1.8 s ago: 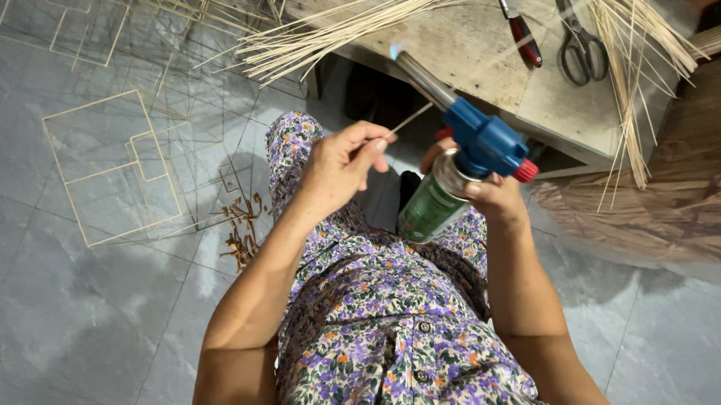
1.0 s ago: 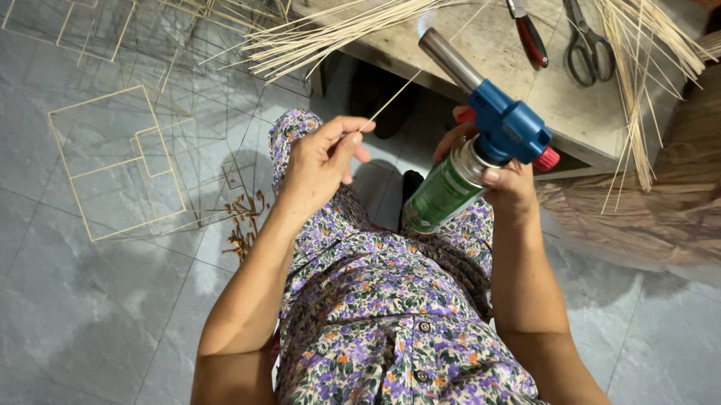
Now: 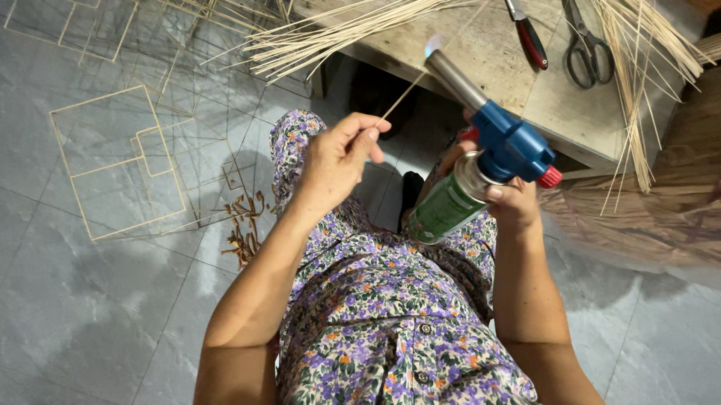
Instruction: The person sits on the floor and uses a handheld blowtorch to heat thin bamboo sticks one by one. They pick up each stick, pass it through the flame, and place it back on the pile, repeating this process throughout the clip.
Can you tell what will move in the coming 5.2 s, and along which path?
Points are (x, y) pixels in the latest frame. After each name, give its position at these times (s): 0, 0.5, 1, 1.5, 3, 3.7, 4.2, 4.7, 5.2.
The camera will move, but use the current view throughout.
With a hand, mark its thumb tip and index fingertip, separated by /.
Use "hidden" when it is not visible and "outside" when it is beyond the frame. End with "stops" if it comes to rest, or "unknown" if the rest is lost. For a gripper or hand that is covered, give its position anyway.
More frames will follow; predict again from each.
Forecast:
blue blowtorch on green gas canister: (478, 166) (465, 158) (475, 162) (473, 180) (448, 180) (465, 193) (476, 183) (470, 163) (496, 144)
thin bamboo stick: (456, 40) (527, 99) (494, 73) (440, 51) (474, 73) (418, 50) (445, 55) (511, 67) (528, 72)
left hand: (376, 132)/(387, 127) (397, 156)/(405, 149) (345, 145)/(350, 141) (348, 134)/(355, 128) (394, 157)/(406, 153) (359, 134)/(367, 128) (365, 141)/(374, 138) (393, 158)/(404, 155) (359, 160)/(364, 158)
right hand: (486, 194)/(467, 121) (473, 183)/(445, 119) (483, 186)/(459, 115) (477, 205)/(463, 134) (449, 206)/(440, 132) (469, 222)/(450, 155) (480, 208)/(462, 143) (476, 190)/(463, 114) (501, 170)/(489, 98)

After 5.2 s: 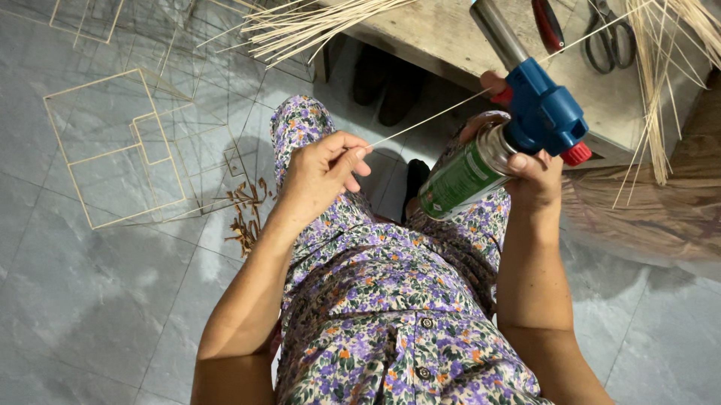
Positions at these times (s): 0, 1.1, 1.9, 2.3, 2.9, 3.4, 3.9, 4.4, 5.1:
blue blowtorch on green gas canister: (505, 137) (465, 199) (548, 162) (529, 161) (528, 169) (522, 163) (510, 153) (502, 151) (505, 150)
thin bamboo stick: (541, 61) (464, 45) (461, 66) (410, 30) outside (104, 16) (43, 122) (72, 108) (106, 45)
left hand: (362, 152)/(367, 150) (346, 131)/(353, 131) (323, 152)/(330, 152) (297, 131)/(306, 128) (167, 84)/(175, 82) (125, 121)/(135, 121) (115, 213)/(120, 213) (137, 205)/(133, 208) (216, 192)/(216, 192)
right hand: (509, 165)/(499, 88) (475, 224)/(453, 159) (555, 178)/(552, 114) (542, 178)/(537, 113) (538, 187)/(526, 125) (531, 179)/(522, 120) (521, 169)/(510, 118) (512, 168)/(501, 114) (515, 166)/(503, 115)

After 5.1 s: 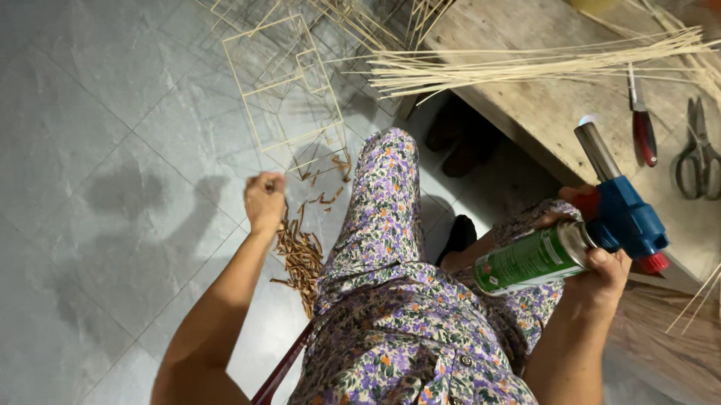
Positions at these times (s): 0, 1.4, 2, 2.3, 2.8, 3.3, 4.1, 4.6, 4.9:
blue blowtorch on green gas canister: (584, 234) (596, 241) (597, 247) (607, 255) (609, 270) (602, 273) (584, 263) (645, 269) (672, 269)
thin bamboo stick: hidden hidden hidden (503, 0) outside (587, 30) (590, 120) (609, 138) (603, 141)
left hand: (278, 178)/(278, 178) (389, 29)/(385, 33) (385, 37)/(381, 37) (400, 29)/(398, 22) (447, 24)/(447, 20) (451, 78)/(452, 74) (419, 160)/(421, 152) (411, 171)/(416, 162) (404, 174)/(407, 163)
right hand: (593, 253)/(588, 201) (604, 263)/(603, 204) (604, 268)/(608, 208) (615, 276)/(621, 215) (614, 290)/(621, 226) (605, 291)/(615, 224) (590, 292)/(587, 216) (651, 292)/(664, 222) (679, 292)/(694, 222)

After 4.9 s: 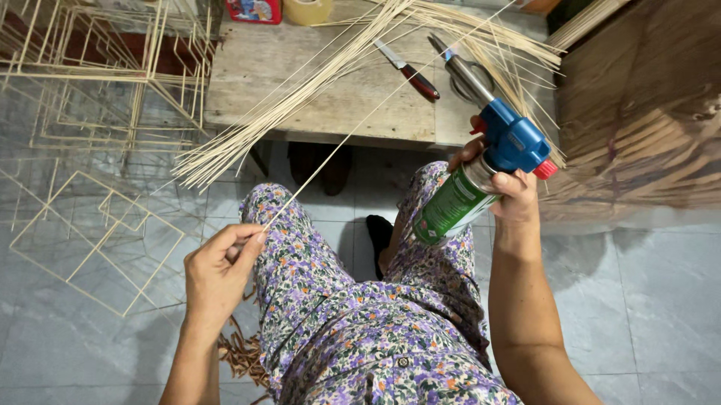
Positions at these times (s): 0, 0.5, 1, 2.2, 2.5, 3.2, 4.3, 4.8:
blue blowtorch on green gas canister: (487, 164) (507, 147) (450, 192) (441, 191) (404, 222) (401, 194) (406, 184) (400, 196)
thin bamboo stick: (381, 106) (381, 103) (355, 111) (299, 105) (293, 108) (345, 115) (318, 114) (312, 105)
left hand: (261, 237)/(258, 226) (258, 241)/(256, 230) (264, 231)/(263, 220) (286, 191)/(287, 178) (298, 181)/(300, 168) (335, 187)/(338, 178) (299, 193)/(301, 190) (294, 185)/(296, 184)
right hand: (496, 181)/(478, 120) (515, 164)/(501, 106) (462, 210)/(437, 151) (448, 211)/(423, 151) (414, 241)/(383, 189) (412, 214)/(383, 152) (416, 199)/(390, 140) (407, 212)/(379, 162)

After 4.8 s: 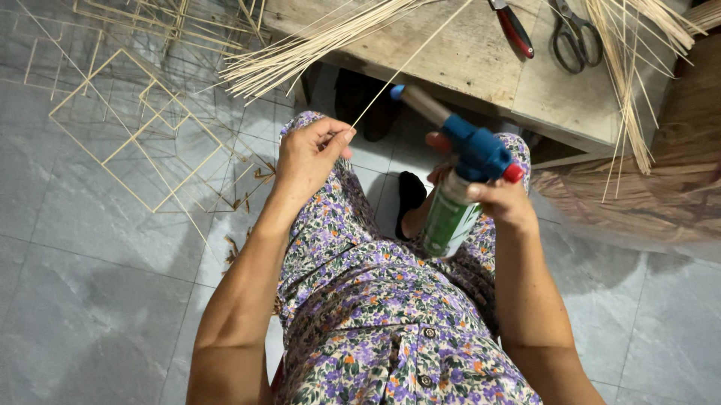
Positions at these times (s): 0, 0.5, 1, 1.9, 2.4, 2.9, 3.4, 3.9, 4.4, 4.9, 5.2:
blue blowtorch on green gas canister: (464, 174) (478, 159) (472, 173) (465, 170) (474, 158) (463, 158) (465, 158) (458, 164) (460, 165) (459, 165) (455, 160)
thin bamboo stick: (428, 40) (428, 49) (411, 42) (413, 46) (246, 91) (97, 132) (130, 139) stops
thin bamboo stick: hidden hidden hidden hidden hidden hidden hidden hidden hidden outside (375, 29)
left hand: (350, 133)/(351, 132) (347, 143)/(350, 138) (355, 136)/(360, 129) (361, 138)/(366, 131) (244, 138)/(248, 127) (174, 198)/(179, 198) (207, 215)/(201, 222) (263, 68)/(261, 63) (271, 37)/(272, 37) (297, 28)/(295, 25) (341, 79)/(346, 70)
right hand: (470, 193)/(450, 131) (487, 175)/(470, 114) (480, 193)/(458, 131) (473, 186)/(455, 128) (474, 165)/(479, 119) (466, 163)/(470, 120) (468, 165)/(471, 123) (459, 173)/(462, 129) (462, 172)/(464, 132) (460, 171)/(462, 130) (458, 170)/(457, 125)

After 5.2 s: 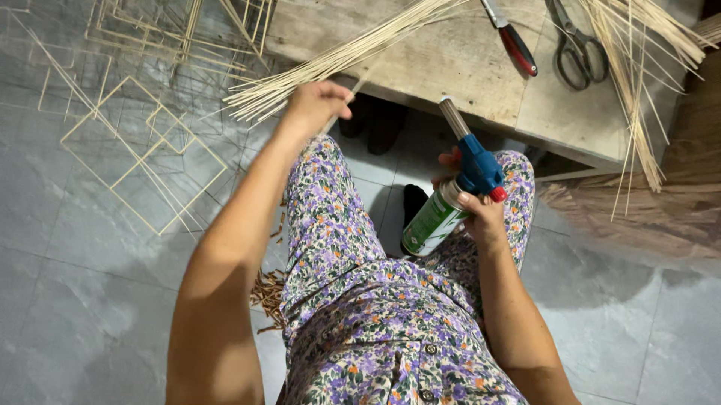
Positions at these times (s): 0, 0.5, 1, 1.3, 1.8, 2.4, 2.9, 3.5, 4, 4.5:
blue blowtorch on green gas canister: (457, 187) (418, 181) (428, 187) (441, 217) (425, 233) (441, 211) (450, 195) (453, 185) (460, 187) (462, 198)
thin bamboo stick: (377, 56) (442, 87) (411, 91) (388, 94) (385, 97) (392, 100) (388, 115) (382, 121) (405, 117) (421, 95)
left hand: (344, 104)/(350, 95) (384, 176)/(388, 164) (345, 188)/(351, 175) (339, 178)/(343, 164) (335, 180)/(331, 166) (331, 194)/(326, 184) (315, 216)/(310, 208) (298, 238)/(296, 222) (312, 217)/(304, 199) (380, 159)/(383, 156)
right hand: (460, 198)/(460, 151) (418, 188)/(410, 140) (434, 200)/(424, 141) (445, 233)/(424, 179) (427, 253)/(402, 210) (443, 225)/(422, 177) (454, 208)/(436, 158) (456, 193)/(444, 149) (465, 192)/(454, 153) (465, 207)/(454, 162)

